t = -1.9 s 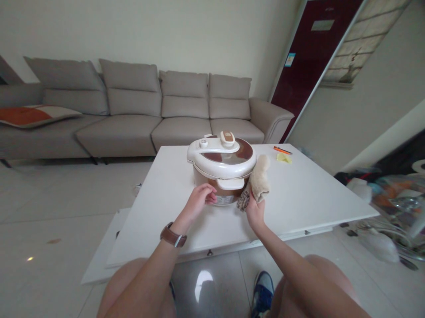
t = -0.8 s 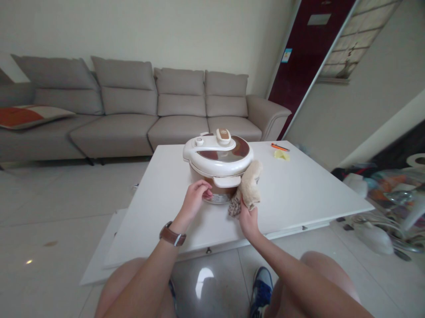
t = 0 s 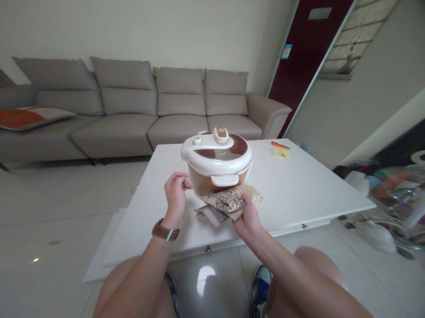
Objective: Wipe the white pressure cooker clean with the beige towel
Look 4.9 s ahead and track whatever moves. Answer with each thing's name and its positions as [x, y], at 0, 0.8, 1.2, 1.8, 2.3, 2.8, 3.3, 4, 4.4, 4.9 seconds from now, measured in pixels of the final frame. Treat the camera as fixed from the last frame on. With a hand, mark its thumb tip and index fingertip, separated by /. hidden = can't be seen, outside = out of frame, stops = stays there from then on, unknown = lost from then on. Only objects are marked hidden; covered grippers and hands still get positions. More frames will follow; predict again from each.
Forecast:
beige patterned towel: [228, 204] [248, 163] [222, 175] [257, 159] [238, 193] [231, 196] [243, 191] [225, 208] [223, 208] [287, 166]
left hand: [185, 178]/[188, 178] [180, 178]/[182, 177] [173, 178]/[174, 176] [172, 177]/[171, 177] [179, 179]/[178, 178] [175, 178]/[174, 177] [172, 176]/[170, 177] [170, 177]/[169, 177] [164, 176]/[163, 176] [164, 174]/[164, 175]
right hand: [239, 194]/[233, 192] [246, 181]/[247, 168] [224, 197]/[208, 179] [255, 170]/[250, 167] [232, 201]/[227, 197] [222, 211]/[218, 200] [241, 197]/[236, 194] [231, 204]/[228, 200] [236, 196]/[229, 196] [277, 176]/[277, 172]

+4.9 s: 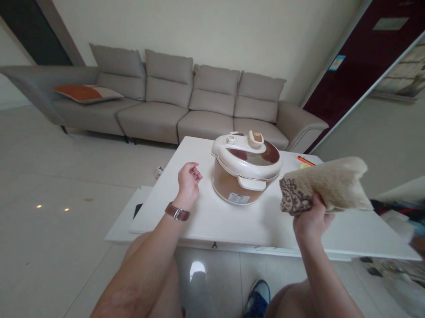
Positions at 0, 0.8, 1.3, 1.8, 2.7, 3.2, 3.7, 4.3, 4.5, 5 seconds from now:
beige patterned towel: [323, 185] [240, 165] [231, 196] [298, 189] [306, 199] [288, 202] [283, 197] [273, 202] [267, 208] [265, 207]
white and gold pressure cooker body: [242, 183] [242, 183] [242, 183] [242, 183] [236, 180] [234, 179] [230, 175] stops
round white pressure cooker lid: [248, 155] [248, 155] [248, 155] [248, 155] [245, 154] [243, 154] [234, 145] stops
left hand: [196, 165]/[196, 166] [183, 162]/[183, 163] [185, 164]/[186, 165] [196, 167]/[197, 167] [247, 186]/[250, 188] [245, 179]/[245, 187] [207, 155]/[206, 162] [208, 168]/[212, 170] [214, 174]/[216, 176] [224, 182]/[225, 182]
right hand: [309, 193]/[309, 189] [230, 184]/[222, 170] [231, 214]/[222, 210] [299, 205]/[295, 197] [321, 192]/[318, 187] [302, 196]/[299, 192] [299, 192]/[290, 189] [290, 196]/[281, 196] [286, 204]/[289, 201] [286, 223]/[281, 216]

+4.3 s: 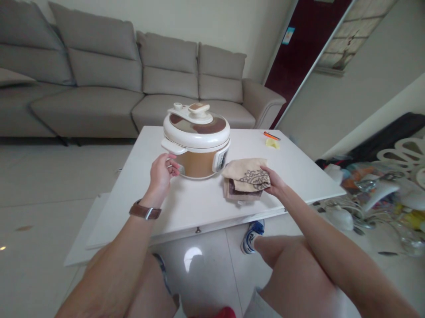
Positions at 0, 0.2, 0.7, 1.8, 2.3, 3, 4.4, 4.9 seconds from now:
beige patterned towel: [245, 178] [241, 184] [239, 184] [239, 184] [240, 184] [239, 185] [237, 187] [236, 188]
left hand: [170, 156]/[175, 158] [179, 162]/[182, 164] [191, 168]/[193, 168] [196, 171]/[197, 171] [218, 192]/[219, 195] [225, 208]/[228, 209] [226, 193]/[227, 200] [220, 194]/[223, 194]
right hand: [258, 169]/[251, 171] [256, 177]/[259, 174] [257, 194]/[253, 188] [255, 192]/[256, 183] [254, 189]/[256, 183] [251, 180]/[247, 176] [251, 177]/[247, 171] [251, 185]/[249, 183]

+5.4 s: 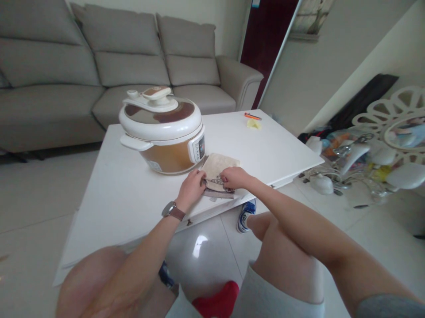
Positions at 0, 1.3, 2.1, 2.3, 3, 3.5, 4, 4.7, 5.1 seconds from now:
round white pressure cooker lid: [160, 113] [160, 113] [160, 114] [161, 114] [158, 112] [159, 113] [172, 115] stops
left hand: [203, 183]/[207, 179] [210, 194]/[213, 195] [145, 140]/[156, 151] [144, 142]/[153, 152] [139, 143]/[147, 151] [139, 140]/[149, 152] [138, 139]/[148, 152] [126, 133]/[140, 144] [122, 132]/[135, 142]
right hand: [227, 184]/[226, 183] [242, 193]/[241, 192] [229, 176]/[233, 178] [226, 175]/[233, 176] [232, 170]/[240, 174] [221, 138]/[226, 142] [152, 100]/[155, 95] [136, 93]/[155, 93] [132, 91]/[156, 92]

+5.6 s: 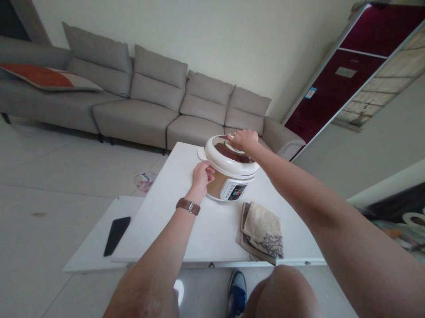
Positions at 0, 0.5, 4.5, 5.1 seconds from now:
white and gold pressure cooker body: [227, 182] [221, 179] [219, 170] [219, 170]
round white pressure cooker lid: [232, 154] [226, 151] [210, 240] [216, 236]
left hand: [209, 164]/[210, 164] [205, 170]/[204, 164] [179, 260]/[178, 256] [186, 250]/[185, 248]
right hand: [224, 134]/[235, 139] [220, 132]/[229, 135] [210, 241]/[200, 247] [235, 282]/[232, 280]

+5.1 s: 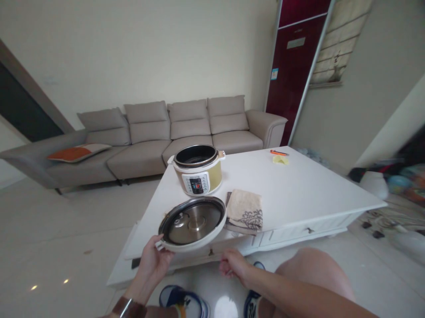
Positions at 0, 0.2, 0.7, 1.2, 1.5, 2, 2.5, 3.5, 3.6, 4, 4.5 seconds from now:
beige patterned towel: [244, 211] [244, 211] [243, 210] [240, 207] [245, 206] [222, 194] [228, 201] [236, 195] [236, 195] [235, 195] [250, 189]
round white pressure cooker lid: [193, 223] [192, 222] [192, 223] [192, 224] [194, 225] [203, 223] [214, 219] [236, 213] [237, 213] [235, 213] [241, 204]
left hand: [165, 236]/[164, 235] [167, 238]/[166, 236] [167, 236]/[166, 236] [167, 241]/[166, 238] [170, 242]/[167, 230] [180, 232]/[175, 222] [193, 227]/[187, 213] [214, 216]/[211, 209] [214, 217]/[210, 211] [220, 219]/[215, 214] [226, 208]/[221, 199]
right hand: [222, 258]/[221, 258] [252, 240]/[251, 240] [259, 218]/[259, 217] [248, 203]/[243, 203] [255, 200]/[251, 198] [228, 208]/[226, 210] [230, 216]/[224, 205] [235, 212]/[227, 201] [236, 210]/[225, 199] [237, 209]/[224, 200] [248, 203]/[237, 191]

